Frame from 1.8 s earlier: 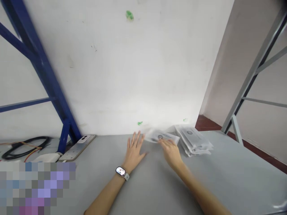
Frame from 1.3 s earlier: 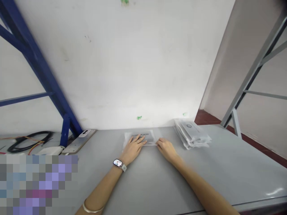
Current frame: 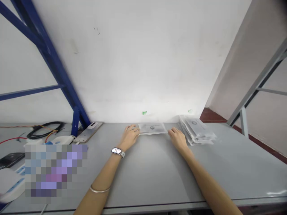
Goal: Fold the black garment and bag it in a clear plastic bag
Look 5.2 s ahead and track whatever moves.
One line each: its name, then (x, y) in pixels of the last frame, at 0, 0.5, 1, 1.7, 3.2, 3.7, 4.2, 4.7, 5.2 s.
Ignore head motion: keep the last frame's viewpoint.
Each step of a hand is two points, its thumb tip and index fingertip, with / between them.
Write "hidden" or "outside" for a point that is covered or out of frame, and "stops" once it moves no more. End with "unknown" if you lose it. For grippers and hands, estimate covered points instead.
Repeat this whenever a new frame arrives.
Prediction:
frosted clear plastic bag: (152, 128) (152, 130) (155, 132) (155, 135) hidden hidden (106, 132) stops
black garment: hidden hidden hidden (160, 143) (165, 141) (167, 140) (167, 139) (157, 145) (158, 144)
left hand: (138, 135)/(141, 136) (138, 138)/(141, 139) (157, 147)/(158, 147) (150, 141)/(150, 133) unknown
right hand: (171, 133)/(170, 136) (162, 140)/(159, 138) (161, 139)/(157, 133) (167, 143)/(159, 141) (181, 143)/(167, 142) (178, 133)/(172, 133) (172, 135)/(170, 128) (154, 143)/(152, 136) (165, 140)/(165, 134)

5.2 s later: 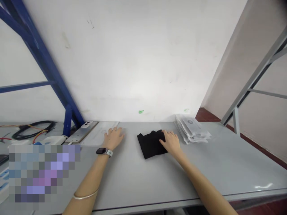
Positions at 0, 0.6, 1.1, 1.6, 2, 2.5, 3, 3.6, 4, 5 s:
black garment: (155, 143) (153, 145) (136, 150) (135, 151) (142, 148) (148, 164) (147, 139) stops
left hand: (123, 134)/(121, 129) (124, 130)/(124, 128) (128, 137)/(123, 142) (125, 141)/(123, 142) (125, 137)/(123, 139) (132, 149)/(134, 146) (139, 147)/(137, 133) (137, 143)/(135, 131) unknown
right hand: (161, 139)/(161, 133) (148, 132)/(145, 124) (154, 130)/(149, 123) (160, 132)/(158, 129) (171, 130)/(169, 130) (158, 145)/(156, 143) (154, 136)/(154, 129) (154, 135)/(156, 127) (151, 137)/(153, 130) (152, 133)/(152, 126)

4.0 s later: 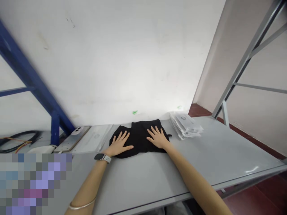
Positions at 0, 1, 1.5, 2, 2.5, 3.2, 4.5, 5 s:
frosted clear plastic bag: (186, 122) (186, 122) (186, 122) (186, 122) (185, 121) (144, 120) (135, 133) (145, 128)

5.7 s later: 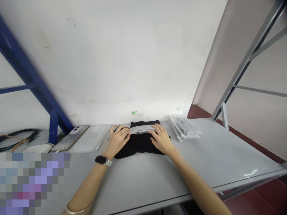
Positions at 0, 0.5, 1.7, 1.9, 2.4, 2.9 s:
frosted clear plastic bag: (142, 129) (144, 130) (144, 137) (132, 131) (92, 132) hidden
left hand: (129, 133)/(131, 134) (132, 135)/(135, 136) (127, 140)/(139, 132) (112, 136)/(126, 127) (76, 138)/(81, 131) unknown
right hand: (153, 136)/(149, 133) (154, 134)/(152, 135) (152, 136)/(149, 136) (155, 133)/(151, 133) (158, 130)/(154, 130) (159, 129)/(154, 130)

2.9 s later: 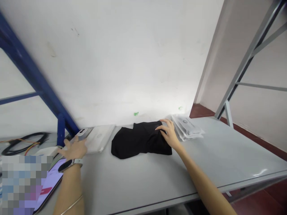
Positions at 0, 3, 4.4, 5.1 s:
black garment: (152, 136) (134, 127) (141, 140) (140, 144)
right hand: (161, 130)/(156, 131) (163, 103)/(162, 105) (149, 139)/(149, 131) (185, 124)/(182, 119)

